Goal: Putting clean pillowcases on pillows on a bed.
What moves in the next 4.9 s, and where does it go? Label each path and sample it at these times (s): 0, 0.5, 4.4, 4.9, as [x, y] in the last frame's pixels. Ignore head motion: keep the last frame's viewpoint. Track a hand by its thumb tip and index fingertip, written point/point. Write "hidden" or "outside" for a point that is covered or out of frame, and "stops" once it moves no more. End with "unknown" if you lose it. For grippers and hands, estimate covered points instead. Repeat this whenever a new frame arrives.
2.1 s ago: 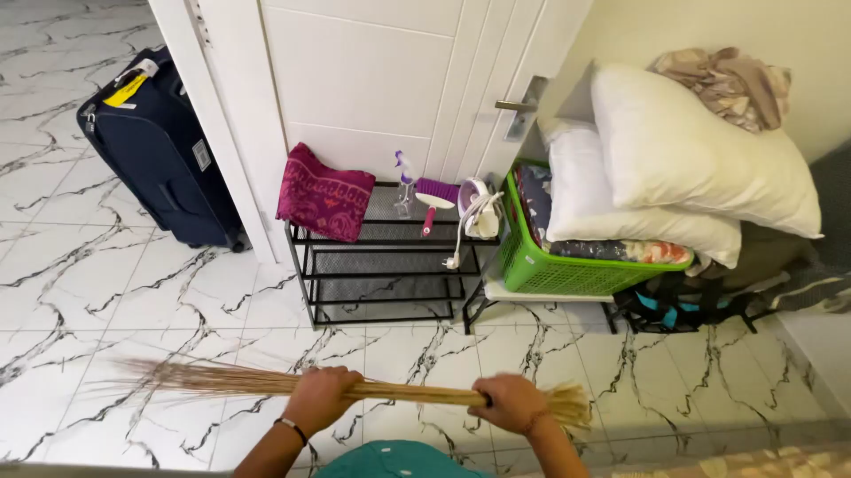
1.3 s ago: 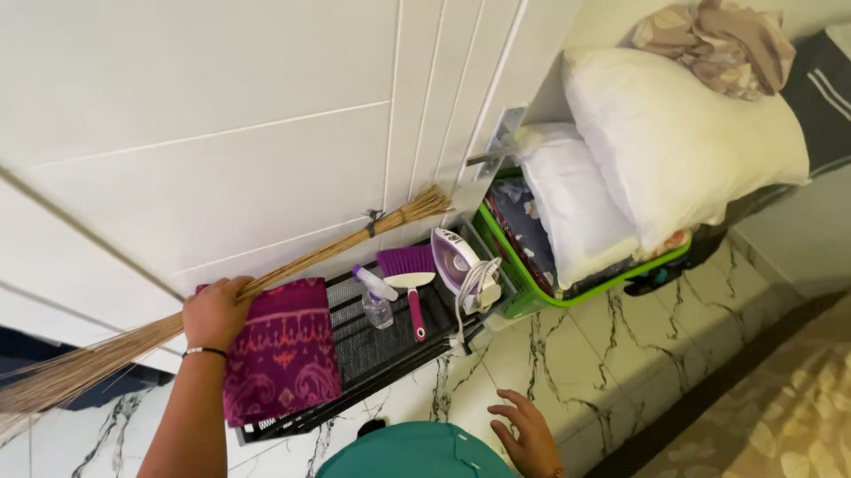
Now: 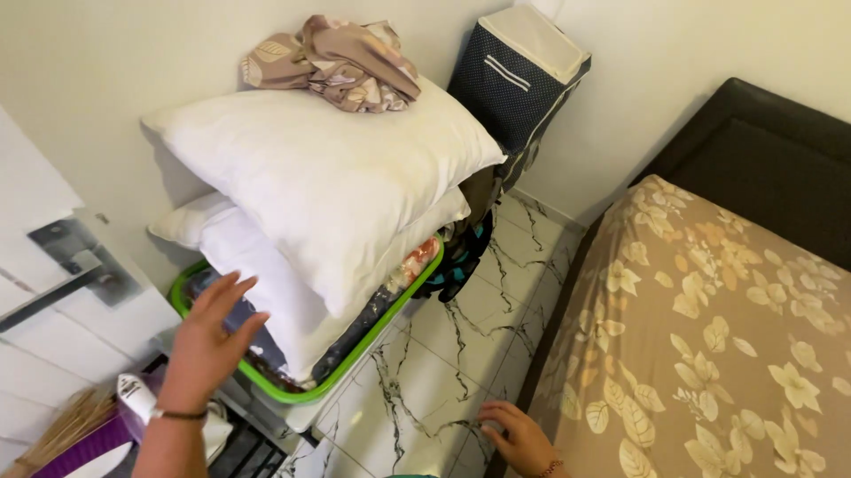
brown floral pillowcase: [319, 64] [327, 47] [745, 254] hidden
brown floral pillowcase: [368, 73] [385, 61] [729, 283] hidden
left hand: [263, 319]/[251, 280] [392, 110]/[383, 61] [581, 272]/[576, 259] [514, 181]/[499, 152]
right hand: [483, 427]/[480, 415] [496, 332]/[491, 324] unknown

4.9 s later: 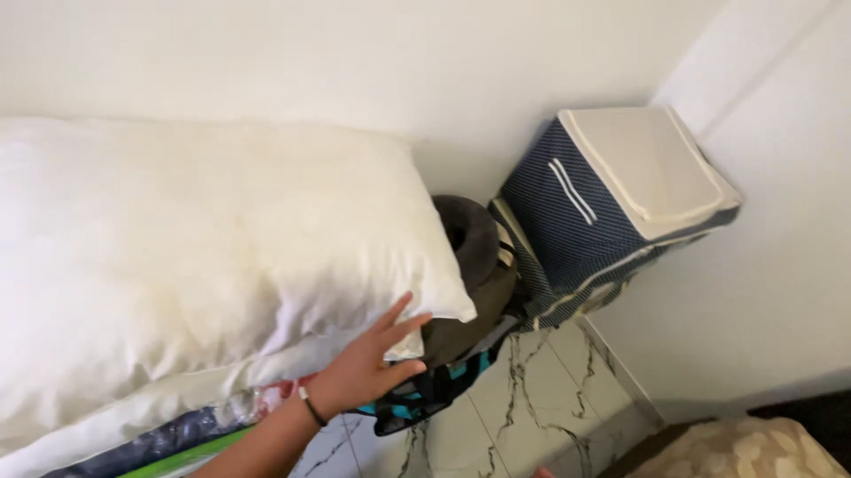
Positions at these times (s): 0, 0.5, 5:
off-white pillow: [213, 246] [244, 250] outside
white pillow: [160, 405] [160, 405] outside
left hand: [416, 369]/[424, 313] [103, 275]/[24, 231] [542, 329]/[535, 338]

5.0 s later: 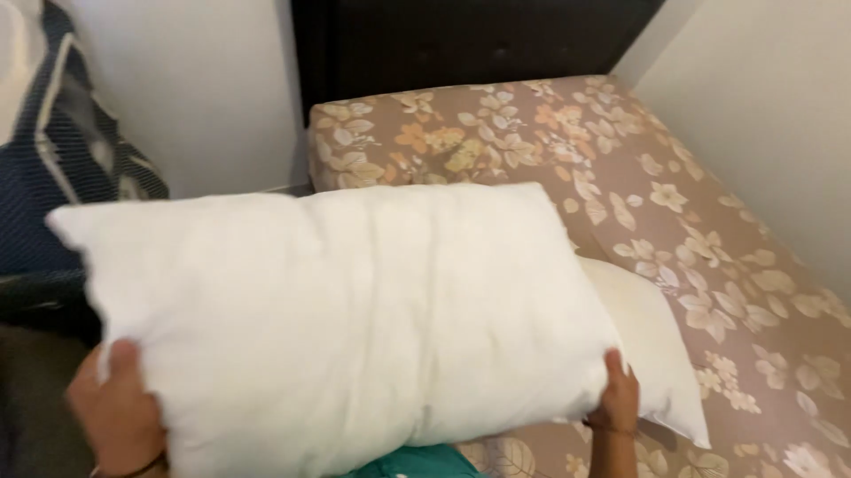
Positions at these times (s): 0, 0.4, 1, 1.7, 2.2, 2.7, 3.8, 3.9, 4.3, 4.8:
white pillow: [352, 319] [606, 306] [597, 335] [611, 349] [592, 313] [567, 264] [516, 250] [516, 250] [497, 264] [521, 293]
brown floral pillowcase: hidden [460, 182] [460, 182] [460, 182] [460, 182] [458, 183] [401, 12] [396, 15] [385, 89] [381, 128]
left hand: [149, 341]/[163, 346] [467, 299]/[470, 245] [256, 298]/[265, 276] [321, 231]/[330, 217] [375, 205]/[388, 203] [416, 212]/[416, 210] outside outside [383, 153]/[387, 148] [382, 220]/[387, 215]
right hand: [615, 352]/[599, 354] [636, 439]/[688, 432] [548, 366]/[596, 362] [603, 392]/[606, 417] unknown

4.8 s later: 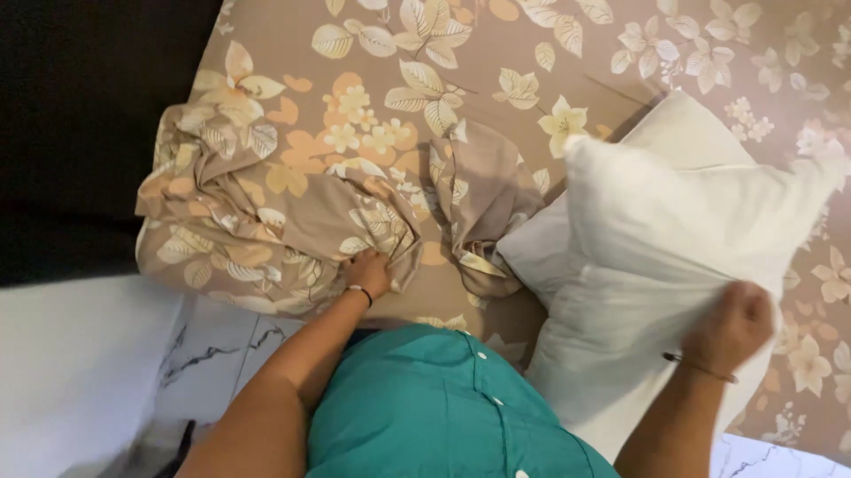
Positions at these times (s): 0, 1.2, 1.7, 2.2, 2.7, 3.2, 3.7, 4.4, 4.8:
white pillow: [665, 292] [656, 275] [632, 282] [632, 282] [632, 282] [632, 282] [632, 282] [632, 282] [599, 286]
brown floral pillowcase: [286, 206] [432, 312] [460, 275] [362, 284] [382, 264] [397, 168] [419, 130] [456, 100] [407, 126]
left hand: [391, 277]/[384, 262] [351, 285]/[358, 268] [336, 289]/[333, 272] [148, 216]/[150, 206] [214, 183]/[225, 176] [189, 97]/[191, 90] [327, 230]/[329, 228] [364, 200]/[359, 189] [357, 226]/[352, 232]
right hand: [744, 286]/[731, 301] [485, 281]/[474, 246] [511, 165]/[505, 167] [425, 302]/[415, 262] [413, 300]/[397, 275] [575, 47]/[564, 32] [556, 169]/[544, 157] [592, 156]/[590, 136] [627, 294]/[670, 247]

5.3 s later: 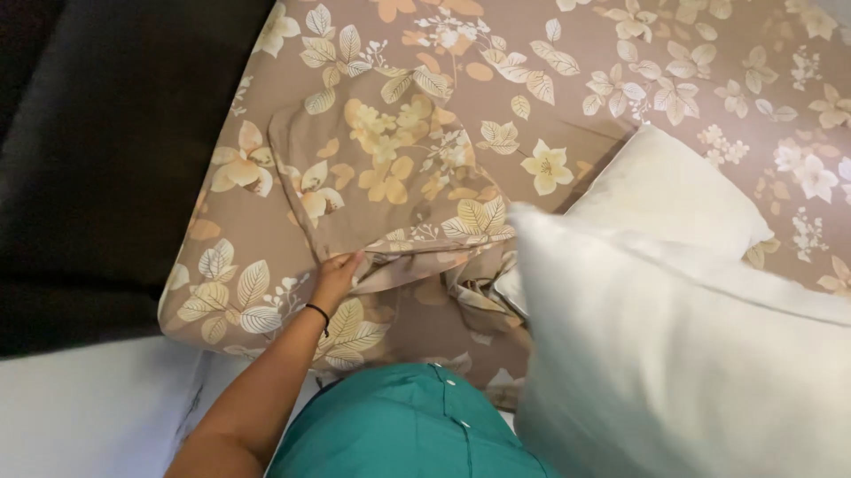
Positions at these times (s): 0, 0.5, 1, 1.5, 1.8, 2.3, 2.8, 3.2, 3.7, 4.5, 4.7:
white pillow: [678, 365] [423, 343] [418, 327] [449, 308] [484, 311] [472, 319] [459, 314] [484, 313] [485, 312] [516, 310] [523, 314]
brown floral pillowcase: [386, 179] [383, 154] [379, 153] [366, 160] [358, 157] [349, 157] [346, 147] [342, 156] [339, 159] [353, 181] [354, 187]
left hand: [360, 252]/[366, 261] [367, 215]/[376, 225] [352, 232]/[356, 244] [308, 273]/[319, 272] [323, 273]/[326, 269] [318, 279]/[314, 255] [303, 262]/[310, 257] [323, 293]/[329, 288] [331, 307]/[316, 285] [342, 288]/[337, 290] [371, 301]/[369, 300]
right hand: [718, 408]/[714, 398] [484, 286]/[475, 275] [457, 274]/[463, 271] [516, 235]/[525, 233] [381, 327]/[373, 282] [417, 255]/[399, 239] [336, 310]/[319, 257] [353, 312]/[344, 274] [373, 321]/[366, 276] [421, 344]/[413, 303] [419, 342]/[410, 301]

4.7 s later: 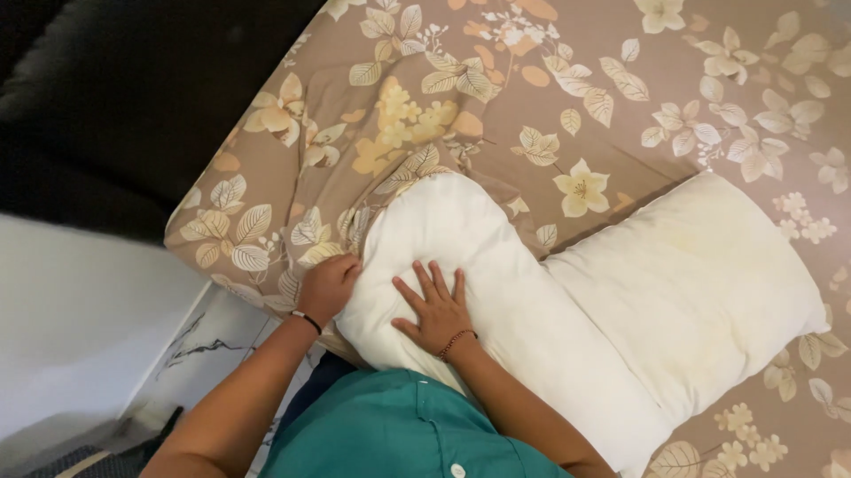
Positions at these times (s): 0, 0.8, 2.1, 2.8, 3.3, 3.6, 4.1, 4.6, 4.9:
white pillow: [505, 325] [506, 324] [468, 349] [443, 306] [459, 333] [449, 343] [432, 337] [428, 320] [437, 333]
brown floral pillowcase: [372, 153] [379, 156] [379, 109] [355, 98] [373, 136] [381, 117] [370, 120] [359, 122] [359, 132]
left hand: [359, 268]/[358, 268] [426, 206]/[428, 205] [385, 189]/[388, 161] [378, 178]/[387, 170] [372, 235]/[379, 222] [376, 200]/[373, 171] [357, 187]/[350, 170] [349, 199]/[350, 197] [380, 223]/[374, 212]
right hand: [394, 324]/[397, 280] [429, 278]/[437, 237] [396, 283]/[412, 263] [370, 242]/[386, 199] [366, 238]/[383, 209] [365, 246]/[378, 217] [361, 259]/[383, 214] [340, 275]/[362, 232] [334, 279]/[361, 239]

